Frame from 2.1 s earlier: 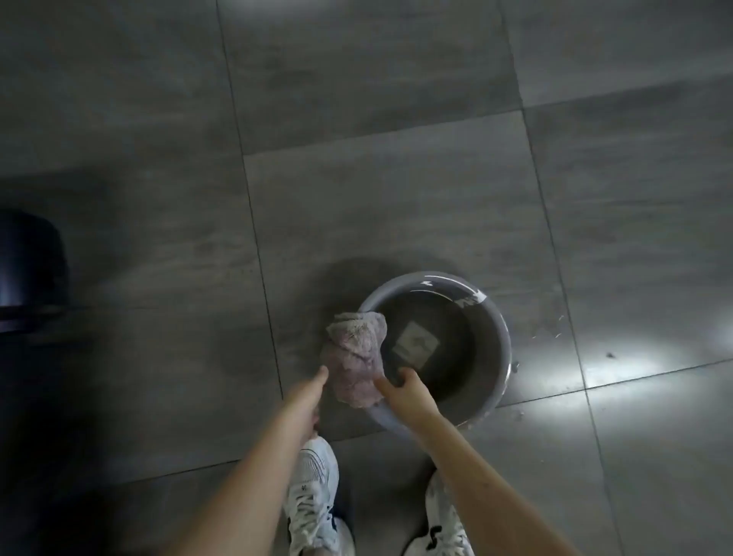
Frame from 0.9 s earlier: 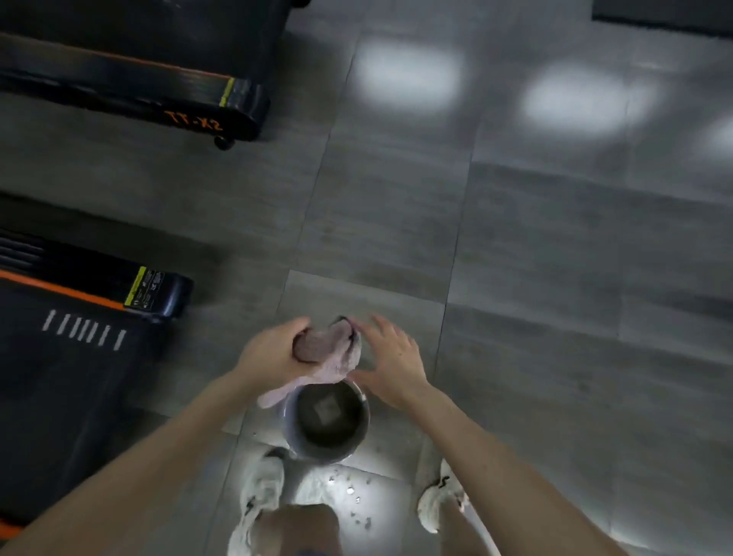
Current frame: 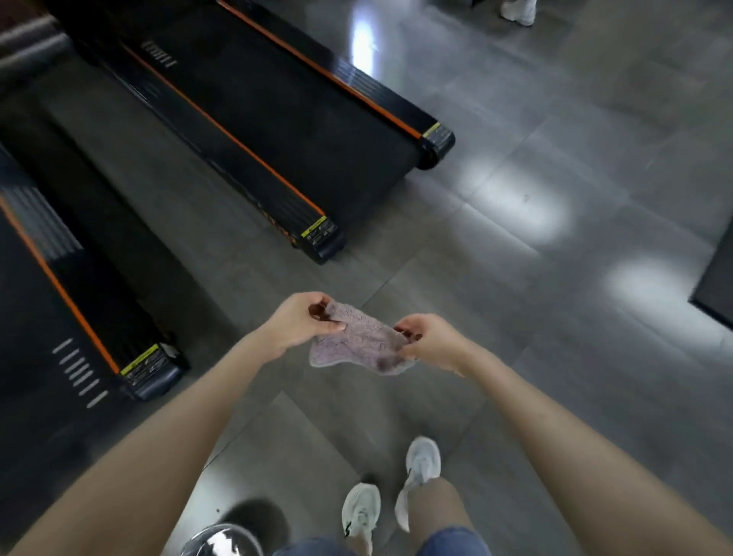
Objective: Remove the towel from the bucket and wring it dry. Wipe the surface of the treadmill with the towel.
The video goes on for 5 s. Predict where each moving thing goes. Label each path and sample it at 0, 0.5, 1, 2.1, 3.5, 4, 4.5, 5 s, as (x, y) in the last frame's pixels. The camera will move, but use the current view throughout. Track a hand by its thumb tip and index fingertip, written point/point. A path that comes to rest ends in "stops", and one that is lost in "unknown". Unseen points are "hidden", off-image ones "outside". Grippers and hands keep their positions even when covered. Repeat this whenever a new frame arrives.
pinkish-grey towel: (362, 339) (418, 147) (403, 90) (381, 118) (335, 58) (274, 71) stops
left hand: (346, 329)/(337, 315) (398, 152)/(394, 145) (388, 97)/(384, 92) (394, 123)/(391, 121) (351, 79)/(346, 85) (293, 80)/(284, 85) (288, 83)/(281, 90) (279, 75)/(274, 83)
right hand: (404, 351)/(387, 337) (449, 137)/(430, 138) (419, 74)/(408, 79) (387, 101)/(383, 111) (333, 57)/(325, 61) (283, 74)/(273, 77) (283, 75)/(273, 77) (276, 72)/(271, 77)

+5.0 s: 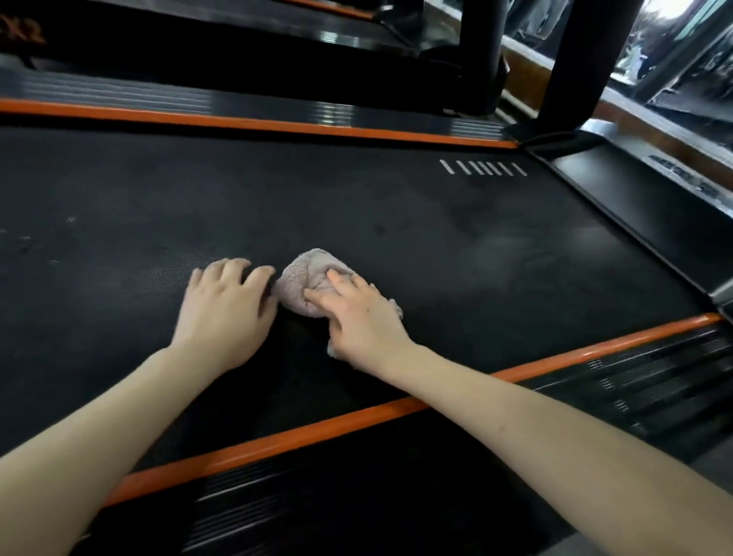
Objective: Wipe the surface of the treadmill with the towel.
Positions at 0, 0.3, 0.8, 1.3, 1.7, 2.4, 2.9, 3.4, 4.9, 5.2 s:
pinkish-grey towel: (325, 291) (492, 291) (597, 282) (615, 248) (623, 249) (623, 267) (638, 275) (630, 266) (600, 222) (543, 217)
left hand: (269, 291)/(262, 274) (382, 299)/(379, 271) (496, 269)/(490, 247) (507, 262)/(492, 240) (508, 261)/(493, 240) (506, 263)/(492, 241) (509, 264)/(493, 241) (516, 236)/(502, 218) (509, 237)/(492, 218) (497, 219)/(489, 209)
right hand: (334, 320)/(307, 286) (502, 317)/(483, 276) (573, 285)/(575, 269) (603, 266)/(599, 242) (621, 265)/(604, 237) (617, 282)/(602, 251) (634, 288)/(618, 260) (617, 262)/(610, 241) (591, 220)/(579, 209) (553, 226)/(524, 210)

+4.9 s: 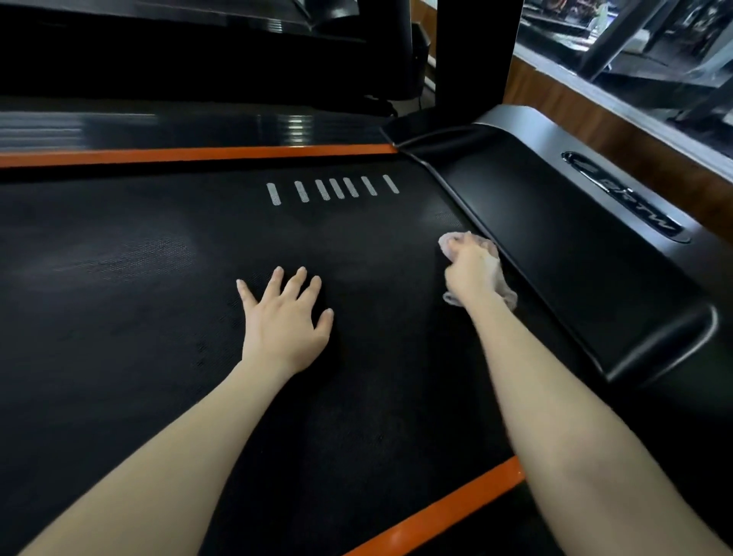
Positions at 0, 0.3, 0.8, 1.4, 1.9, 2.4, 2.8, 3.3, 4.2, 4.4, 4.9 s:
pinkish-grey towel: (475, 264) (398, 261) (367, 254) (409, 195) (406, 177) (475, 253) (458, 233) (403, 246) (418, 338) (453, 293) (530, 369)
left hand: (329, 306)/(316, 272) (314, 278)/(313, 258) (314, 263)/(304, 235) (324, 245)/(315, 225) (341, 230)/(335, 208) (342, 233)/(333, 210) (339, 233)/(332, 210) (335, 232)/(333, 210) (334, 309)/(326, 277) stops
right hand: (462, 261)/(451, 243) (412, 274)/(374, 251) (380, 267)/(341, 252) (403, 190)/(393, 178) (399, 164)/(393, 159) (475, 258)/(458, 235) (452, 239)/(436, 211) (405, 250)/(380, 226) (414, 359)/(392, 351) (430, 294)/(416, 282) (511, 366)/(498, 343)

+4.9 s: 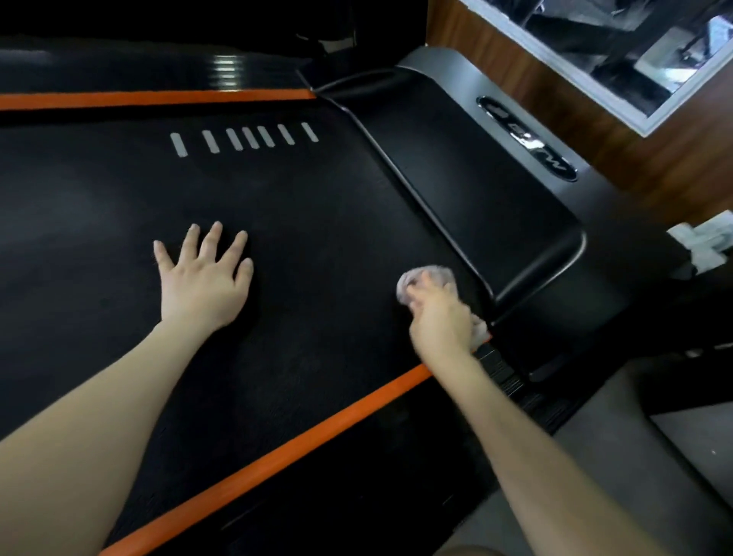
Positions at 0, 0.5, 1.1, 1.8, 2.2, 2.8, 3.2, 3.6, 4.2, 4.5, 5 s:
pinkish-grey towel: (435, 300) (450, 284) (319, 301) (253, 346) (239, 357) (271, 221) (254, 198) (251, 170) (249, 184) (339, 189) (314, 132)
left hand: (247, 258)/(241, 230) (247, 259)/(239, 230) (121, 302)/(117, 275) (103, 332)/(101, 294) (102, 330)/(99, 291) (136, 270)/(134, 240) (151, 231)/(144, 200) (152, 231)/(145, 199) (150, 232)/(139, 198) (152, 234)/(140, 202) (147, 193)/(138, 166)
right hand: (419, 299)/(410, 281) (441, 273)/(434, 263) (322, 303)/(304, 300) (262, 271)/(244, 275) (213, 410)/(195, 357) (255, 216)/(241, 193) (248, 208)/(219, 177) (234, 164)/(219, 148) (236, 192)/(217, 178) (332, 203)/(316, 164) (301, 124)/(301, 116)

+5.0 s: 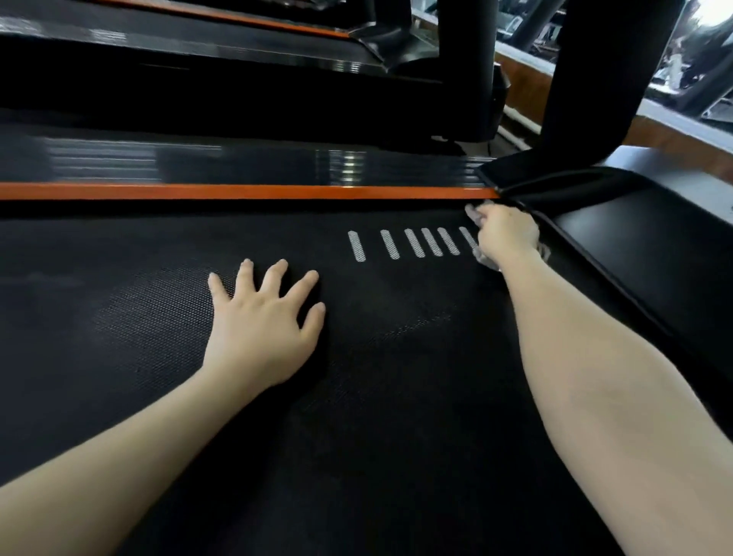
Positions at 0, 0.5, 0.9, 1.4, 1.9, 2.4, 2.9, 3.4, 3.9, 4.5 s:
pinkish-grey towel: (498, 235) (403, 230) (378, 381) (389, 464) (422, 418) (384, 461) (503, 533) outside outside (362, 472)
left hand: (320, 303)/(311, 266) (319, 300)/(313, 264) (304, 297)/(301, 262) (298, 295)/(293, 262) (243, 462)/(249, 391) (229, 501)/(235, 418) (212, 502)/(228, 427) outside outside outside
right hand: (485, 225)/(482, 216) (390, 238)/(383, 206) (409, 438)/(346, 405) (413, 544)/(339, 491) (413, 417)/(378, 383) (383, 498)/(334, 425) (476, 543)/(430, 474) outside outside (333, 539)/(296, 427)

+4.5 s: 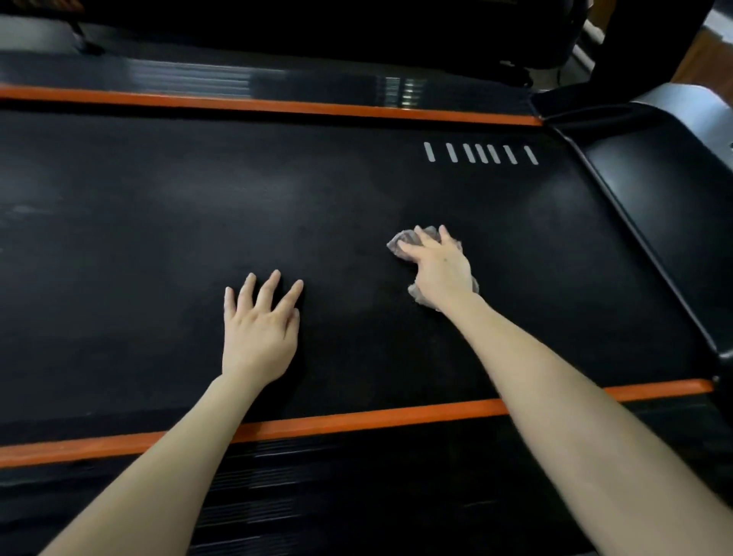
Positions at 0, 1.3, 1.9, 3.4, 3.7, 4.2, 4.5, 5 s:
pinkish-grey towel: (426, 259) (368, 281) (429, 209) (439, 149) (383, 145) (347, 243) (374, 218) (488, 305)
left hand: (292, 310)/(296, 280) (309, 242)/(307, 218) (310, 241)/(309, 217) (300, 192)/(295, 171) (301, 191)/(296, 173) (297, 194)/(294, 176) (282, 202)/(281, 188) (242, 315)/(245, 305)
right hand: (410, 285)/(396, 236) (395, 315)/(348, 290) (418, 230)/(398, 193) (421, 155)/(426, 129) (373, 147)/(371, 121) (356, 263)/(321, 253) (371, 228)/(346, 196) (477, 316)/(464, 277)

